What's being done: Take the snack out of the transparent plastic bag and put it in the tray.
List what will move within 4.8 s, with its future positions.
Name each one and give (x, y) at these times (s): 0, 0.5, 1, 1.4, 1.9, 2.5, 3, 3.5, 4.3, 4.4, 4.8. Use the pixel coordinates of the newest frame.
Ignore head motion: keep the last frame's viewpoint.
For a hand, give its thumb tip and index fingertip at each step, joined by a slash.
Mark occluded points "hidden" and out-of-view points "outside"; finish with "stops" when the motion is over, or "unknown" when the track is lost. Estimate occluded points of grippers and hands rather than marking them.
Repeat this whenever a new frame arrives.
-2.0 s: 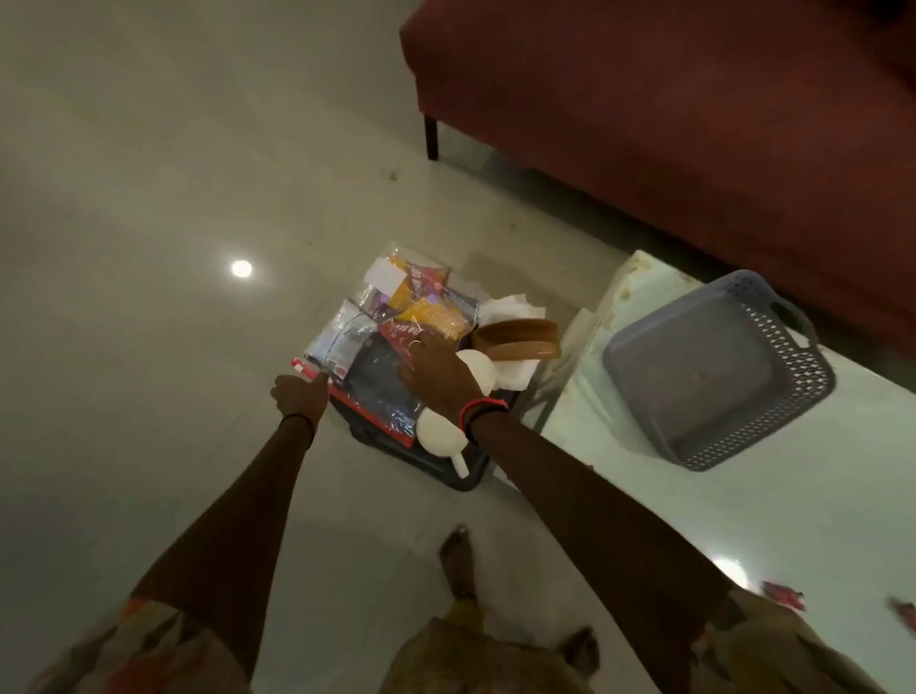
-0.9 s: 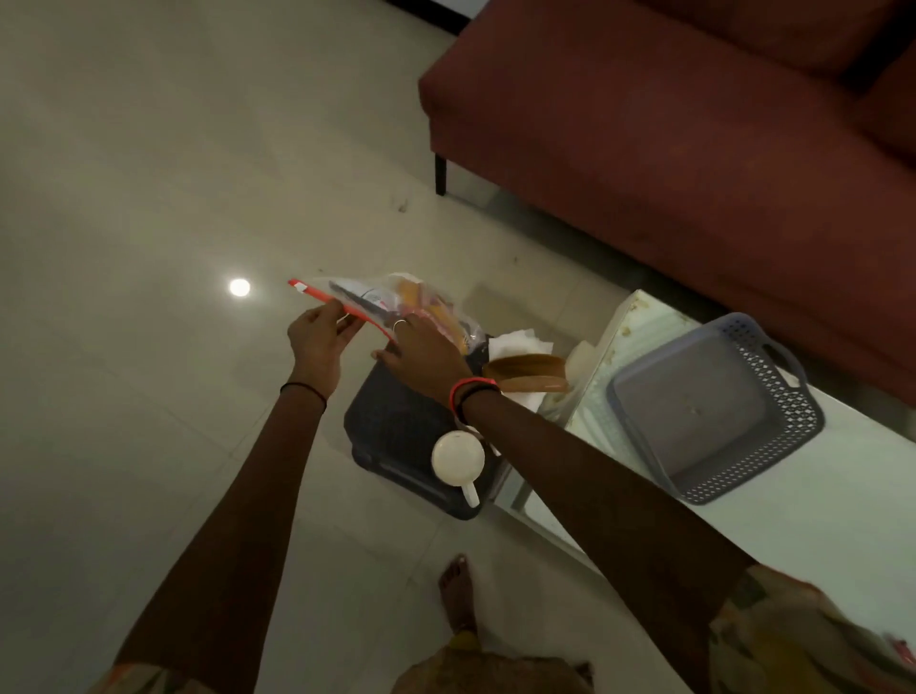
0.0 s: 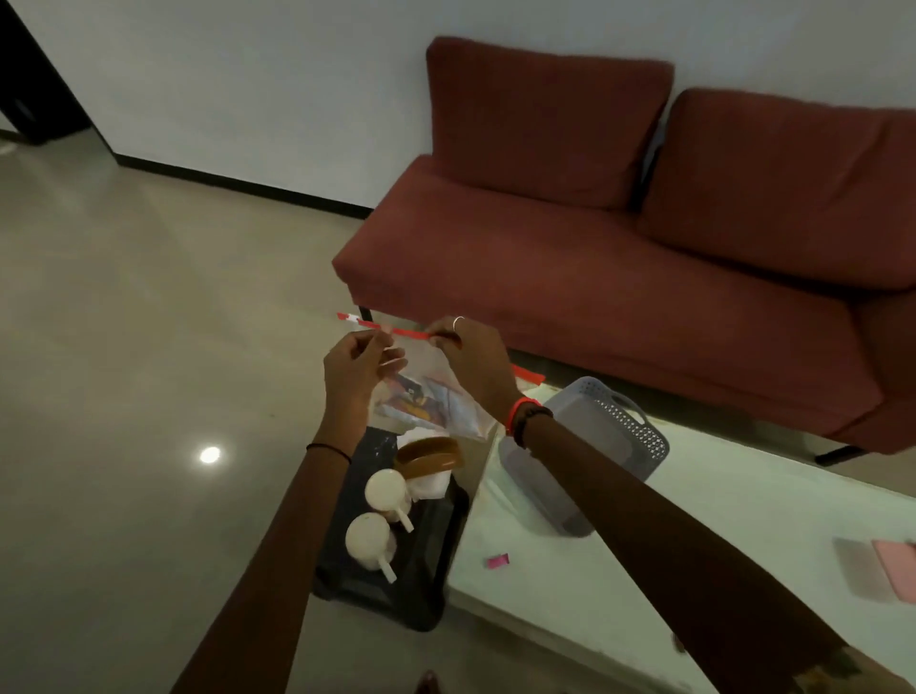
transparent zip bag with red seal: (434, 384) (686, 417) (863, 473) (859, 501) (829, 459) (856, 461) (878, 502) (865, 546) (814, 555) (816, 552) (810, 559)
silver and black snack packet: (408, 396) (636, 429) (787, 484) (798, 503) (745, 473) (747, 459) (777, 484) (796, 510) (782, 538) (780, 542) (773, 555)
left hand: (385, 333)/(383, 337) (618, 337)/(604, 328) (854, 377)/(837, 360) (875, 387)/(852, 377) (829, 349)/(804, 346) (841, 354)/(826, 347) (853, 376)/(842, 369) (842, 379)/(816, 368) (814, 478)/(789, 470) (811, 479)/(791, 472) (795, 473)/(787, 471)
right hand: (440, 336)/(429, 337) (737, 352)/(724, 340) (914, 392)/(907, 370) (889, 395)/(886, 390) outside outside outside/(894, 451) (867, 486)/(890, 493) (818, 494)/(817, 495) (811, 491)/(804, 494) (809, 475)/(813, 486)

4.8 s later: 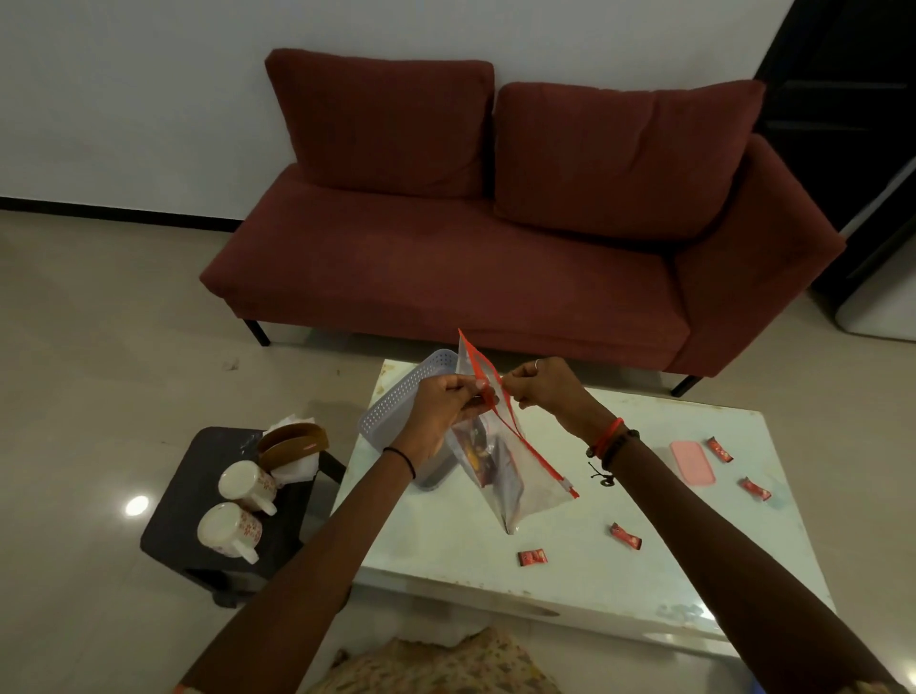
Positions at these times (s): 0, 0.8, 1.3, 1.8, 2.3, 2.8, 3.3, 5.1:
transparent zip bag with red seal: (501, 446) (476, 432) (427, 435) (389, 383) (369, 345) (371, 340) (377, 353) (411, 391)
silver and black snack packet: (484, 451) hidden hidden hidden (372, 284) (481, 373) (482, 387) (484, 386)
red and yellow bhujia packet: hidden hidden hidden hidden (361, 345) (360, 334) (379, 346) (405, 403)
red and yellow bhujia packet: hidden hidden hidden hidden (363, 360) (366, 353) (382, 368) hidden
left hand: (482, 384)/(487, 385) (451, 381)/(448, 386) (413, 369)/(410, 371) (382, 332)/(380, 334) (364, 304)/(361, 311) (351, 310)/(351, 310) (359, 321)/(354, 325) (391, 346)/(387, 349)
right hand: (498, 384)/(503, 392) (518, 373)/(529, 370) (418, 425)/(423, 421) (404, 383)/(404, 381) (394, 298)/(395, 276) (486, 373)/(498, 369) (485, 385)/(495, 381) (404, 389)/(395, 381)

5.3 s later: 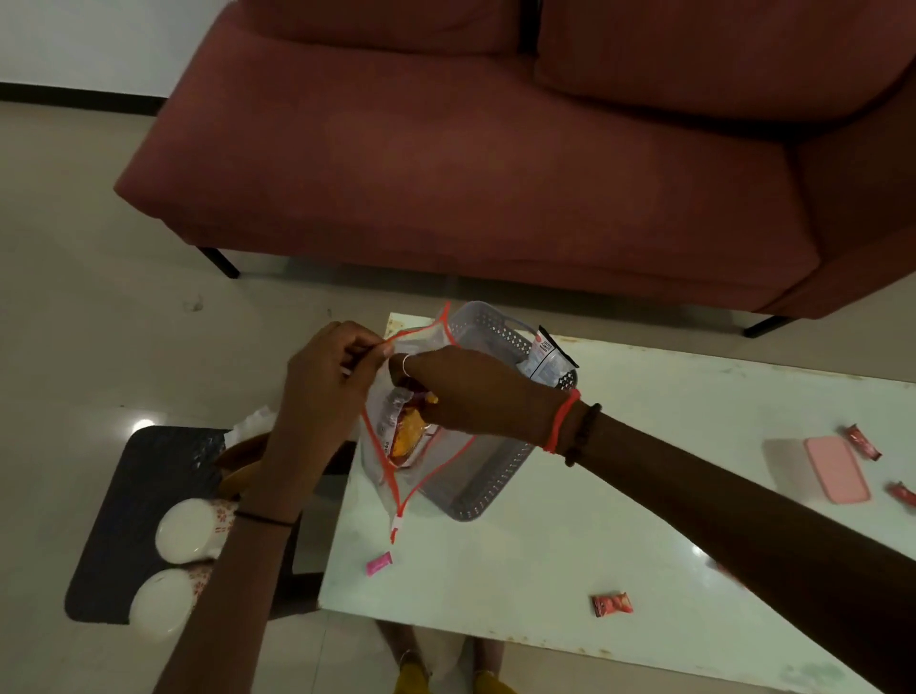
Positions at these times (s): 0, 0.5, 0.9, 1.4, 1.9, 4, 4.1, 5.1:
transparent zip bag with red seal: (415, 422) (366, 374) (355, 359) (356, 350) (366, 347) (471, 439) (461, 438) (394, 439)
red and yellow bhujia packet: (411, 426) (473, 191) (505, 304) (496, 329) stops
red and yellow bhujia packet: hidden (381, 404) (366, 377) (358, 355) (370, 354) hidden (435, 460) (546, 266)
left hand: (380, 344)/(374, 345) (330, 313)/(328, 320) (314, 302)/(314, 307) (316, 301)/(316, 302) (327, 303)/(328, 301) (427, 372)/(420, 370) (421, 374)/(414, 372) (357, 380)/(357, 382)
right hand: (416, 397)/(399, 376) (506, 170)/(505, 154) (495, 283)/(510, 270) (490, 316)/(500, 303) (492, 309)/(504, 289) (448, 439)/(452, 434) (450, 431)/(453, 430) (564, 260)/(561, 269)

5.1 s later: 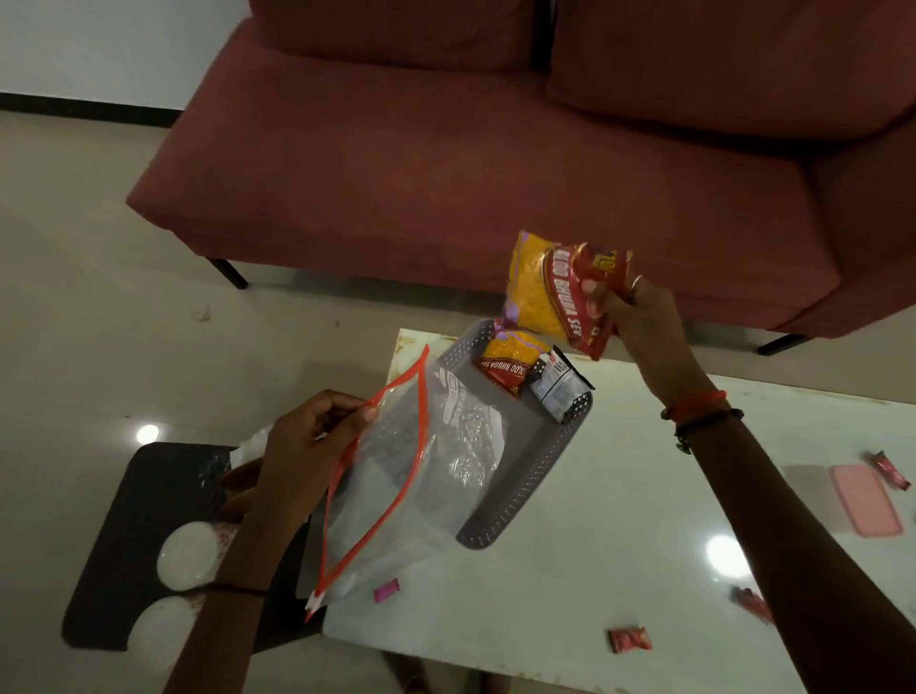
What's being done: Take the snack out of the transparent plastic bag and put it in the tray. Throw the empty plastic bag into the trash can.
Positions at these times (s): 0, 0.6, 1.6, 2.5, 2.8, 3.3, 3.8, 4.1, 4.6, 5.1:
transparent zip bag with red seal: (408, 472) (392, 453) (425, 504) outside outside outside outside outside outside outside
red and yellow bhujia packet: (567, 292) (536, 396) stops
left hand: (370, 409)/(371, 411) (346, 410)/(348, 412) (418, 436)/(420, 440) outside outside outside outside outside outside outside
right hand: (585, 285)/(582, 294) (531, 381)/(537, 372) (470, 468)/(484, 435) outside outside outside outside outside outside outside

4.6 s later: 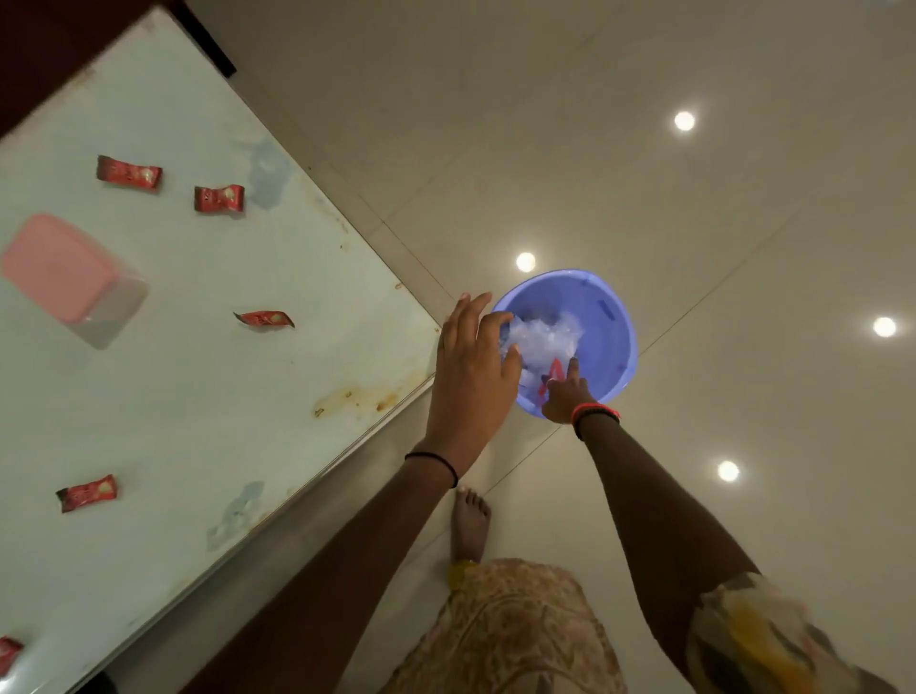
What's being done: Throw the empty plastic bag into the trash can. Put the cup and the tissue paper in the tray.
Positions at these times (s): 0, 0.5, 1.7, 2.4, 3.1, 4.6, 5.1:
left hand: (510, 349)/(504, 317) (443, 390)/(434, 352) outside outside outside outside outside
right hand: (547, 401)/(544, 371) (556, 374)/(556, 343) outside outside outside outside outside

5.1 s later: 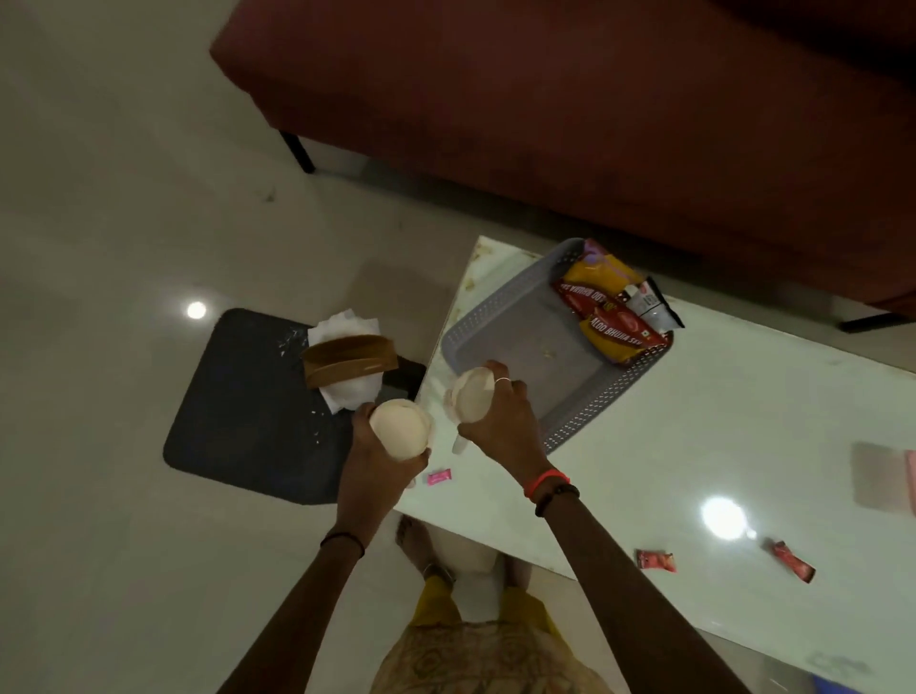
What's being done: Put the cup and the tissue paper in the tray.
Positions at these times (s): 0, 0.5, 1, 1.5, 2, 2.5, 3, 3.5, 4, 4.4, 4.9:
white floral mug: (399, 431) (519, 328) (544, 317) (558, 305) stops
white floral mug: (471, 396) (574, 361) (580, 357) (589, 344) (592, 343) (593, 350) stops
brown wooden tissue holder: (349, 361) (349, 361) (349, 361) (349, 361) (349, 361) (368, 352) (349, 362) (381, 345) (516, 365) (513, 378) (514, 372)
left hand: (439, 455)/(391, 400) (542, 356)/(514, 298) (559, 342)/(544, 289) (570, 330)/(556, 273) (565, 328)/(548, 272) (387, 351)/(353, 304) (323, 375)/(321, 344) (346, 346)/(349, 308) (487, 346)/(505, 319) (492, 359)/(509, 335) (493, 355)/(515, 331)
right hand: (462, 427)/(492, 364) (551, 381)/(595, 346) (562, 368)/(602, 348) (570, 357)/(612, 336) (573, 350)/(620, 329) (440, 362)/(448, 312) (383, 361)/(369, 329) (410, 360)/(415, 328) (532, 394)/(545, 389) (539, 404)/(543, 406) (537, 399)/(545, 397)

